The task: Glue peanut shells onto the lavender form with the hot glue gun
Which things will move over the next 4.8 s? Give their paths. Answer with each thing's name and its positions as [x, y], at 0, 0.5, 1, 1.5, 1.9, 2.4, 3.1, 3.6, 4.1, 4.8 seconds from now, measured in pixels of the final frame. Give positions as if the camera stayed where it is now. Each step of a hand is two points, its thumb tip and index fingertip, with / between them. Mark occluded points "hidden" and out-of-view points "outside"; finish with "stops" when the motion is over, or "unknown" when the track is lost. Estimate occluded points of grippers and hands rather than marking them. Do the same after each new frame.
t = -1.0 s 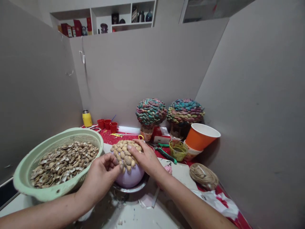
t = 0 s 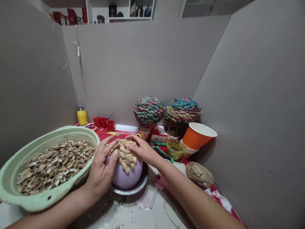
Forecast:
lavender form covered with shells: [126, 165] [128, 164] [129, 164] [130, 163] [129, 163] [127, 162] [127, 162] [127, 162] [128, 158] [124, 156]
left hand: [114, 151]/[117, 143] [118, 152]/[120, 143] [119, 153]/[122, 143] [120, 153]/[122, 144] [118, 152]/[121, 144] [117, 151]/[118, 143] [117, 152]/[118, 143] [117, 153]/[119, 142] [114, 151]/[115, 138] unknown
right hand: [126, 144]/[126, 140] [130, 172]/[124, 167] [130, 174]/[124, 170] [131, 171]/[126, 168] [137, 179]/[131, 169] [132, 171]/[140, 146] [131, 169]/[137, 144] [132, 168]/[137, 145] [167, 162]/[164, 173] [165, 185]/[163, 173]

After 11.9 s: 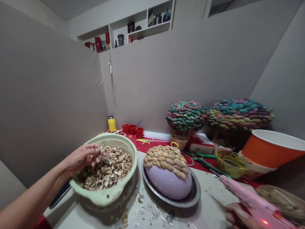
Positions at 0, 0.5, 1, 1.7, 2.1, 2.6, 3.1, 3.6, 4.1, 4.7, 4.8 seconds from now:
pink hot glue gun: hidden [279, 222] outside outside outside outside outside outside outside outside outside
peanut shell piece: [100, 151] [111, 152] [161, 182] outside outside [233, 221] [233, 227] outside [196, 180] [182, 159] [180, 159]
left hand: [103, 151]/[100, 152] [115, 156]/[112, 155] [167, 189]/[158, 183] outside/[213, 228] outside/[190, 212] [120, 150]/[118, 141] [175, 195]/[169, 184] outside [210, 194]/[193, 184] [188, 164]/[180, 162] [182, 163]/[177, 162]

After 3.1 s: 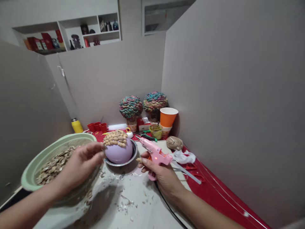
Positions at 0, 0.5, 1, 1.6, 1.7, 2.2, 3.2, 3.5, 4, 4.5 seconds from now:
pink hot glue gun: [155, 153] [154, 157] [153, 156] [152, 157] [152, 157] [151, 157] [151, 158] stops
peanut shell piece: [139, 160] [139, 163] [120, 142] [119, 135] [119, 136] [120, 138] [121, 134] [121, 137] [121, 137] [139, 171]
left hand: [107, 154]/[108, 151] [139, 163]/[136, 162] [125, 146]/[121, 146] [122, 137]/[119, 138] [120, 138]/[119, 138] [119, 139]/[120, 142] [121, 137]/[121, 138] [121, 140]/[121, 140] [121, 139]/[122, 140] [141, 171]/[134, 167]
right hand: [143, 158]/[142, 157] [141, 161]/[140, 160] [141, 161]/[139, 160] [140, 163]/[139, 162] [141, 163]/[139, 162] [139, 162]/[138, 162] [140, 162]/[138, 162] [140, 161]/[139, 162] [140, 161]/[138, 163] [141, 164]/[138, 165]

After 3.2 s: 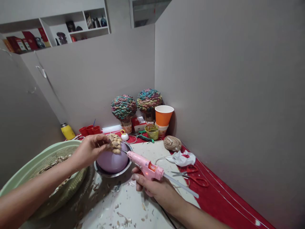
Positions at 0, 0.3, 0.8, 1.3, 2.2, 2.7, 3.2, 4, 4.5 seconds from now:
pink hot glue gun: [146, 167] [146, 167] [146, 167] [146, 170] [147, 173] [148, 176] [145, 180] [141, 185] [141, 184]
peanut shell piece: [111, 142] [111, 145] [111, 145] [133, 187] [130, 185] [130, 187] [128, 189] [126, 191] [127, 194]
left hand: [111, 146]/[111, 146] [110, 149]/[111, 149] [110, 149]/[112, 150] [134, 190]/[126, 183] [128, 186]/[125, 186] [129, 189]/[125, 182] [129, 190]/[125, 184] [127, 189]/[120, 190] [125, 192]/[119, 200]
right hand: [134, 175]/[133, 173] [134, 173]/[133, 172] [133, 174]/[133, 173] [135, 179]/[132, 178] [132, 185]/[132, 179] [133, 187]/[133, 184] [131, 188]/[133, 185] [128, 194]/[130, 190] [128, 198]/[130, 192]

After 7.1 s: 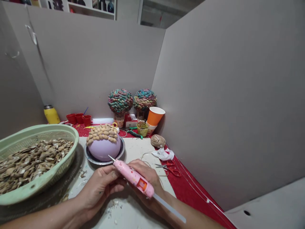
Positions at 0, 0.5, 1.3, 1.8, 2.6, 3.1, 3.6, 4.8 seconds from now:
pink hot glue gun: [134, 178] [141, 168] [138, 171] [137, 171] [144, 177] [141, 181] [139, 180] [144, 150]
peanut shell piece: [124, 170] [122, 170] [123, 181] [123, 182] [110, 160] [109, 156] [110, 158] [112, 150]
left hand: [122, 171]/[126, 172] [122, 170]/[120, 170] [123, 179]/[124, 175] [123, 182]/[124, 175] [110, 160]/[106, 152] [109, 156]/[102, 148] [111, 157]/[104, 150] [108, 154]/[110, 148]
right hand: [127, 181]/[123, 173] [128, 170]/[129, 169] [124, 176]/[128, 176] [125, 178]/[127, 176] [129, 178]/[137, 181] [127, 181]/[133, 181] [126, 180]/[134, 181] [138, 147]/[135, 154]

